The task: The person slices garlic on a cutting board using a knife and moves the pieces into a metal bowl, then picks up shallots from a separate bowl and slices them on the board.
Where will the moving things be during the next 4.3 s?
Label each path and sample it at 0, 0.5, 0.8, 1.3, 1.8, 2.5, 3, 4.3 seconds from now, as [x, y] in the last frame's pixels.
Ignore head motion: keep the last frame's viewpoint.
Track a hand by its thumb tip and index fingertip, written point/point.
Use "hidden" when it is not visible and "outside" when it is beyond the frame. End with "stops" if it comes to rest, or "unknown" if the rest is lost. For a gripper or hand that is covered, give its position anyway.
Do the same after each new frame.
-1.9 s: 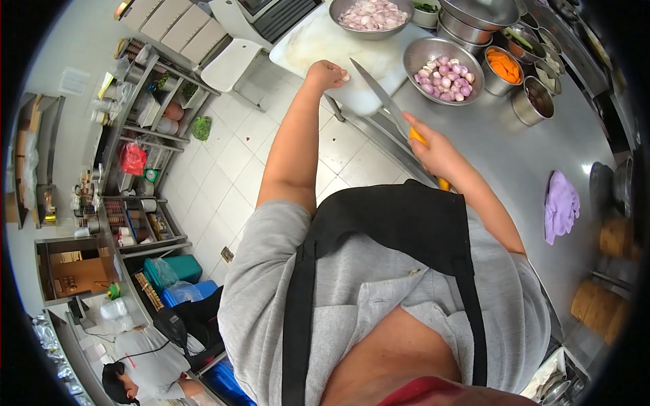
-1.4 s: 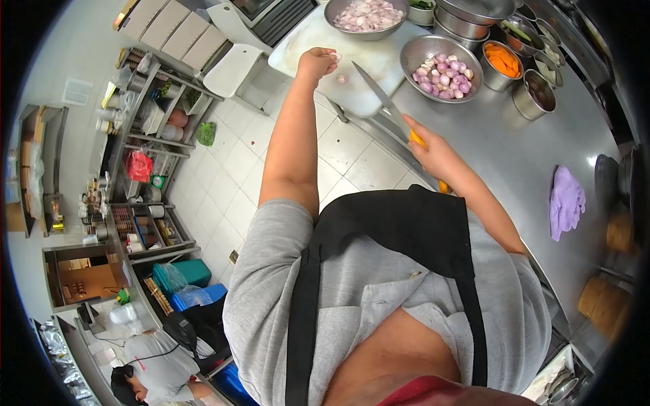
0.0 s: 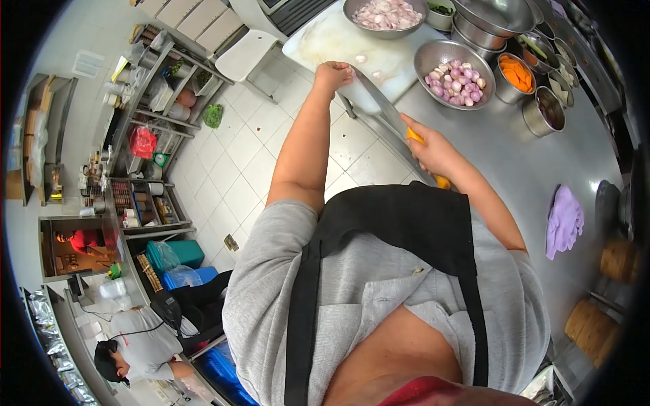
right hand: [411, 139]/[402, 115] [418, 144]/[408, 118] [405, 129]/[396, 103] [405, 127]/[396, 101] [416, 139]/[405, 113] [417, 139]/[406, 113] [421, 132]/[411, 108] [410, 120]/[404, 104]

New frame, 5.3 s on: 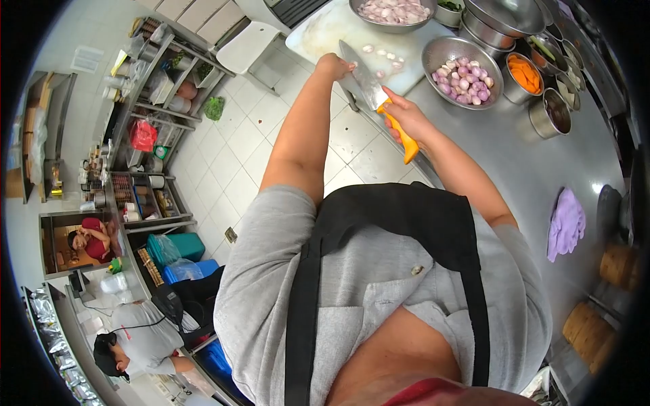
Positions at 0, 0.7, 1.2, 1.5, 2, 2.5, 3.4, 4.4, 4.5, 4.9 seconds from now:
yellow-handled chef's knife: [377, 96] [399, 104] [394, 104] [385, 100] [388, 111] [401, 86] [401, 106] [416, 90] [416, 92] [402, 102]
peeled shallot half: [352, 66] [357, 67] [356, 67] [353, 68] [349, 63] [361, 59] [357, 66] [382, 73] [382, 73] hidden
peeled shallot half: [368, 49] [368, 49] [368, 49] [368, 49] [368, 49] [368, 49] [368, 49] [363, 55] [370, 52] [360, 63]
left hand: [356, 64]/[342, 69] [356, 65]/[339, 66] [360, 69]/[336, 64] [359, 68]/[334, 64] [352, 63]/[331, 63] [361, 57]/[353, 52] [360, 65]/[339, 62] [357, 63]/[356, 56] [362, 60]/[366, 53] [362, 64]/[347, 60]
right hand: [387, 105]/[385, 89] [411, 109]/[406, 93] [405, 112]/[400, 97] [396, 107]/[392, 93] [401, 118]/[395, 102] [415, 113]/[409, 87] [416, 113]/[408, 100] [428, 97]/[423, 81] [429, 101]/[423, 84] [415, 110]/[410, 94]

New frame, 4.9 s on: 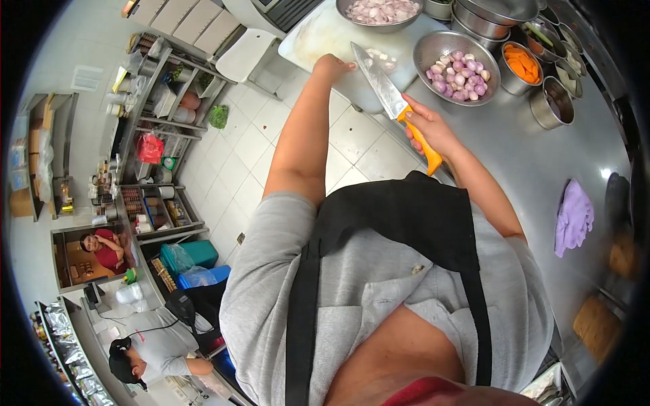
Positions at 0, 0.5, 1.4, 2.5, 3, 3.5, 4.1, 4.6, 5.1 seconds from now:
yellow-handled chef's knife: [395, 105] [393, 107] [386, 102] [385, 92] [394, 91] [427, 113] [397, 113] [363, 107] [357, 81]
peeled shallot half: [353, 66] [355, 67] [354, 68] [370, 65] [363, 73] [356, 81] [356, 81] [343, 70] [340, 48]
left hand: [355, 66]/[340, 63] [360, 66]/[334, 62] [358, 66]/[334, 64] [366, 72]/[374, 63] [385, 75]/[394, 68] [348, 49]/[348, 44] [342, 47]/[339, 40] [353, 51]/[345, 43] [341, 26]/[333, 22]
right hand: [409, 112]/[403, 95] [408, 115]/[402, 99] [398, 109]/[393, 95] [410, 113]/[392, 90] [425, 118]/[407, 94] [440, 138]/[437, 112] [402, 132]/[406, 108] [369, 127]/[374, 104] [366, 96]/[366, 72]

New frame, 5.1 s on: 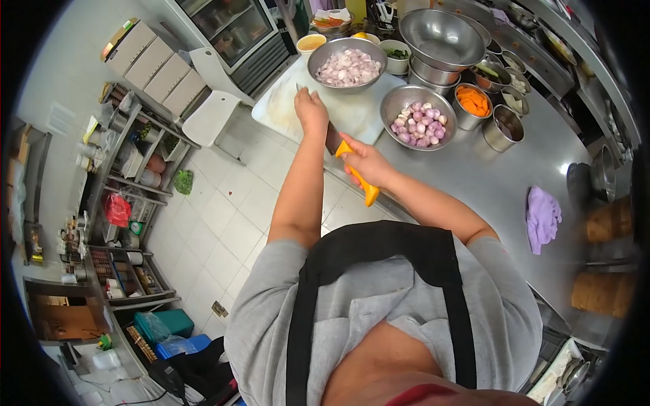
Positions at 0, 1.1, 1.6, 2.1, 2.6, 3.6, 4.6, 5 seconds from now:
yellow-handled chef's knife: [335, 141] [485, 103] [464, 113] [382, 150] [363, 149] [357, 146] [366, 148] [359, 151]
peeled purple shallot: hidden hidden [416, 113] [328, 123] [331, 127] [329, 127] stops
left hand: [315, 90]/[307, 85] [415, 97]/[416, 95] [414, 108]/[412, 101] [331, 117]/[325, 116] [333, 126]/[325, 120] [333, 126]/[326, 122] [331, 125]/[323, 122] [324, 125]/[321, 130]
right hand: [346, 154]/[342, 133] [493, 125]/[492, 97] [473, 139]/[470, 108] [390, 162]/[387, 144] [377, 166]/[364, 141] [373, 163]/[359, 139] [374, 157]/[363, 131] [368, 161]/[357, 137]

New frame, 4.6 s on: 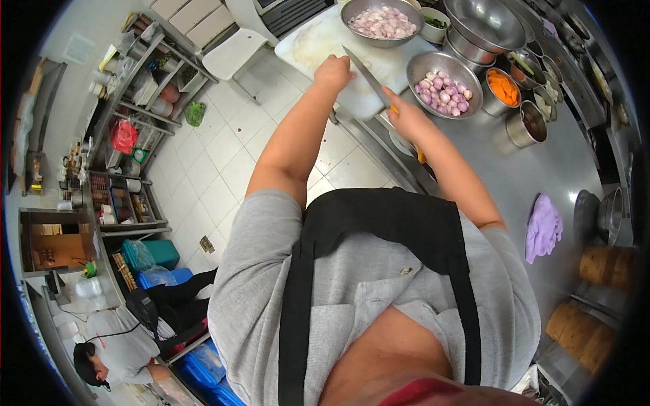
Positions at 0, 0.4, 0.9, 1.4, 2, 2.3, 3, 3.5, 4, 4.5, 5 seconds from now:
yellow-handled chef's knife: [385, 99] [377, 101] [384, 103] [375, 94] [379, 99] [384, 104] [386, 108] [382, 102] [386, 108] [390, 108] [387, 115]
left hand: [354, 71]/[346, 67] [347, 72]/[342, 76] [352, 66]/[348, 68] [353, 64]/[348, 64] [355, 64]/[348, 64] [353, 65]/[348, 65] [353, 64]/[348, 64] [354, 64]/[351, 65] [352, 64]/[349, 65] [353, 65]/[353, 68] [337, 71]/[333, 69]
right hand: [391, 110]/[385, 83] [384, 112]/[378, 87] [392, 117]/[386, 90] [384, 112]/[374, 86] [389, 116]/[382, 90] [393, 122]/[387, 93] [394, 124]/[389, 96] [389, 114]/[383, 88] [396, 124]/[389, 95] [399, 119]/[391, 92] [395, 123]/[391, 103]

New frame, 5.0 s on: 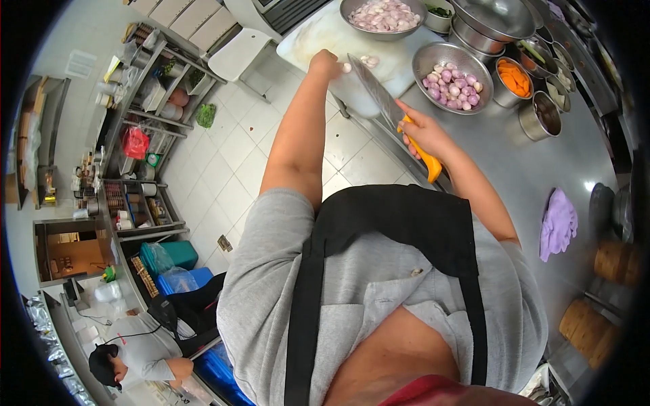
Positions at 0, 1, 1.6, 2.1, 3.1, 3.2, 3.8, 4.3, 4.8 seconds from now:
yellow-handled chef's knife: [394, 114] [389, 108] [386, 103] [386, 104] [386, 115] [386, 111] [385, 112] [385, 111] [377, 103]
right hand: [402, 122]/[397, 101] [399, 113]/[394, 96] [395, 110]/[390, 93] [395, 111]/[390, 93] [395, 125]/[392, 105] [395, 121]/[392, 101] [394, 119]/[392, 100] [394, 117]/[392, 101] [383, 110]/[382, 93]

